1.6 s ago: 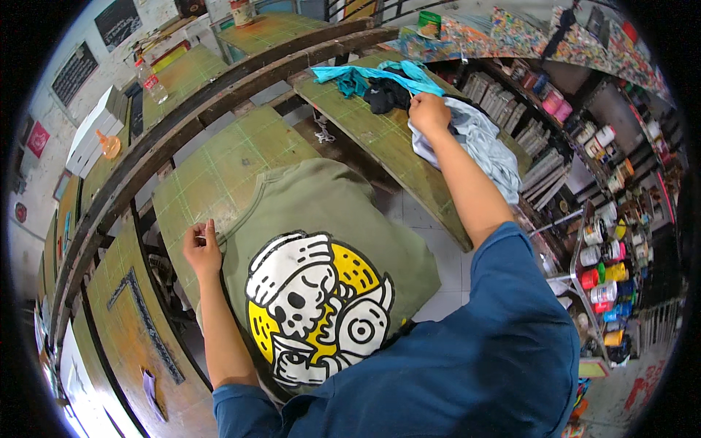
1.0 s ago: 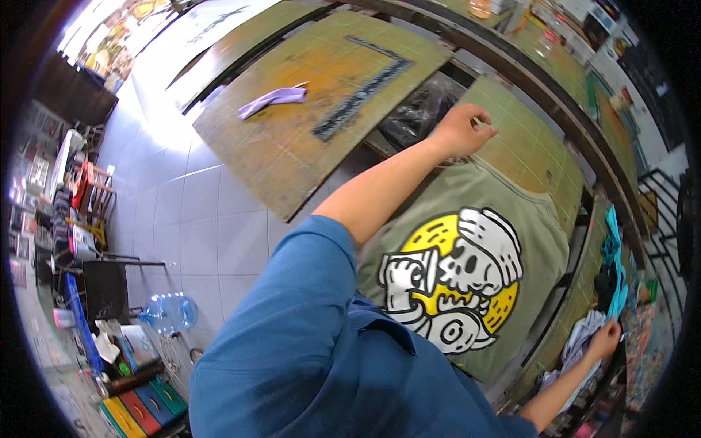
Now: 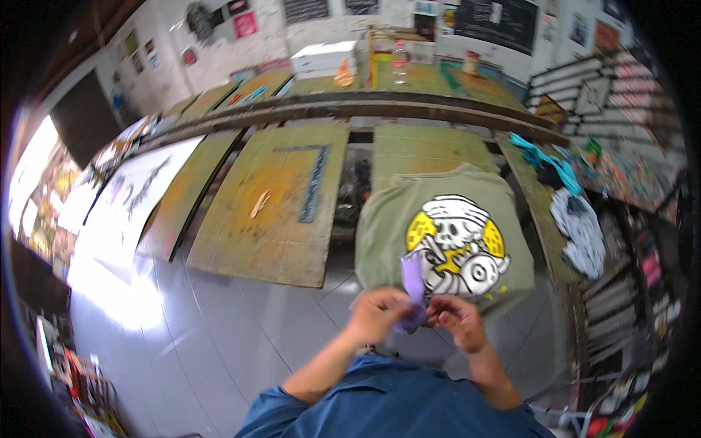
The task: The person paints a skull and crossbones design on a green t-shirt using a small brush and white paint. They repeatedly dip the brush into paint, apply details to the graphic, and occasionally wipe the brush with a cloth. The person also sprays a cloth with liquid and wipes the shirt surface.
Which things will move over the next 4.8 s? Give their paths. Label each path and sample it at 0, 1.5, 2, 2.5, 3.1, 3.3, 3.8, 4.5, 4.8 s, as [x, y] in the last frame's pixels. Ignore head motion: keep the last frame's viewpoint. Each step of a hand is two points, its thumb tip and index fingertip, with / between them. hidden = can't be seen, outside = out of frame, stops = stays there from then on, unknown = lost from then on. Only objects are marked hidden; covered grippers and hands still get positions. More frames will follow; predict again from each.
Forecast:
small purple cloth: [413, 296] [583, 350] [598, 291] [564, 209] [537, 164] [525, 156] [499, 113] [462, 99] [431, 107]
left hand: [403, 306]/[405, 304] [611, 330]/[612, 327] [623, 267]/[622, 263] [586, 176]/[587, 177] [559, 128]/[557, 126] [542, 113]/[539, 112] [511, 80]/[509, 80] [466, 70]/[464, 69] [444, 68]/[443, 69]
right hand: [446, 310]/[441, 298] [612, 343]/[614, 337] [624, 262]/[623, 261] [596, 169]/[592, 168] [561, 118]/[556, 117] [547, 102]/[540, 102] [516, 76]/[509, 74] [473, 64]/[465, 61] [447, 58]/[440, 58]

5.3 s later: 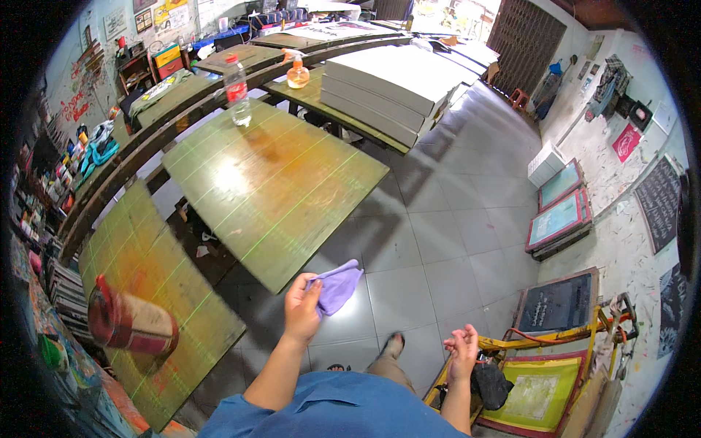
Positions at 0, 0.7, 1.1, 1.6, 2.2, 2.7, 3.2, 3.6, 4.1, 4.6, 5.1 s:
small purple cloth: [336, 287] [290, 184] [279, 209] [323, 220] [413, 148] [444, 334] outside outside outside [109, 413] [53, 347]
orange spray bottle: [297, 73] [297, 73] [297, 73] [299, 47] [435, 77] [443, 350] outside outside outside [109, 365] [61, 313]
left hand: [319, 280]/[322, 278] [270, 183]/[274, 173] [264, 222]/[261, 210] [323, 220]/[302, 219] [390, 151]/[372, 129] [436, 375]/[396, 368] outside outside unknown
right hand: [459, 333]/[466, 323] [434, 60]/[429, 46] [303, 58]/[305, 50] [294, 43]/[292, 40] [423, 58]/[405, 60] [471, 354]/[458, 400] outside outside [116, 435]/[100, 419] [103, 362]/[97, 347] [58, 311]/[54, 299]

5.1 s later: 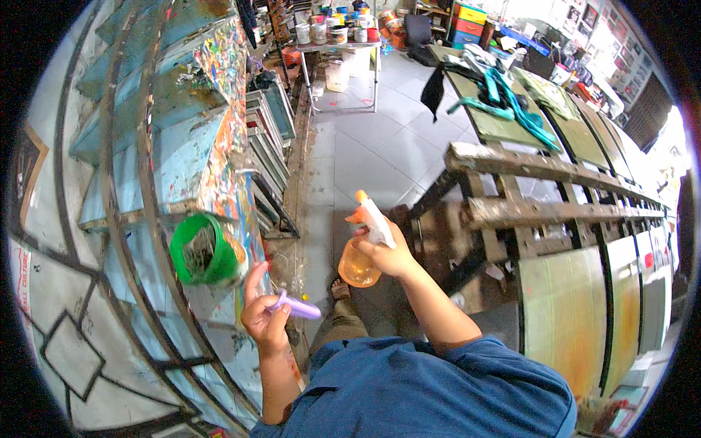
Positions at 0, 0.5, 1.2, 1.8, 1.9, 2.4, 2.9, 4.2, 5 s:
small purple cloth: [296, 307] [286, 128] [349, 37] [394, 19] [404, 23] [459, 38] [517, 55] [526, 56] [525, 57]
orange spray bottle: [363, 252] [339, 118] [380, 45] [415, 26] [425, 31] [477, 50] [502, 55] stops
left hand: [283, 299]/[283, 297] [287, 124]/[279, 120] [347, 34]/[343, 33] [395, 18]/[396, 17] [405, 21]/[407, 22] [460, 36]/[463, 39] [517, 52]/[522, 59] [533, 57]/[531, 58] [532, 59]/[530, 60]
right hand: [357, 244]/[356, 215] [335, 110]/[335, 97] [376, 41]/[375, 34] [412, 23]/[414, 18] [424, 27]/[426, 23] [478, 45]/[486, 45] [505, 53]/[515, 58] stops

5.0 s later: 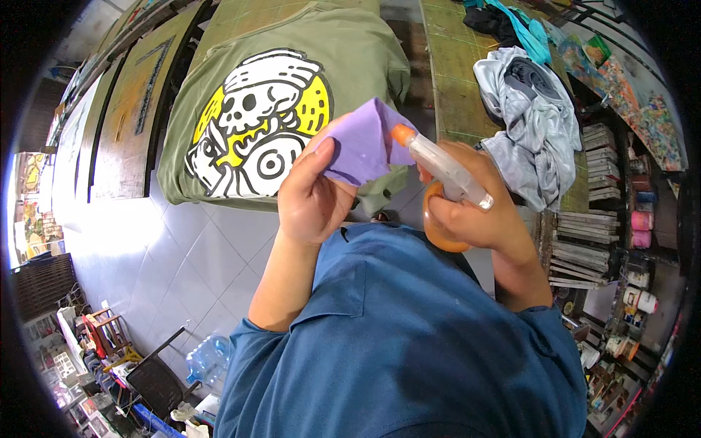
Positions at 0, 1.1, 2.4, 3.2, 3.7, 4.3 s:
small purple cloth: [367, 142] [355, 123] [319, 103] [269, 100] [273, 110] [288, 86]
orange spray bottle: [449, 203] [485, 151] [493, 103] stops
left hand: [310, 142]/[355, 109] [292, 124]/[331, 92] [297, 113]/[289, 85] [265, 121]/[259, 97] [200, 128]/[191, 97] [233, 84]/[233, 60]
right hand: [443, 202]/[425, 168] [484, 127]/[492, 68] [332, 106]/[322, 88] [271, 93]/[262, 79] [288, 89]/[279, 77] [290, 76]/[296, 63]

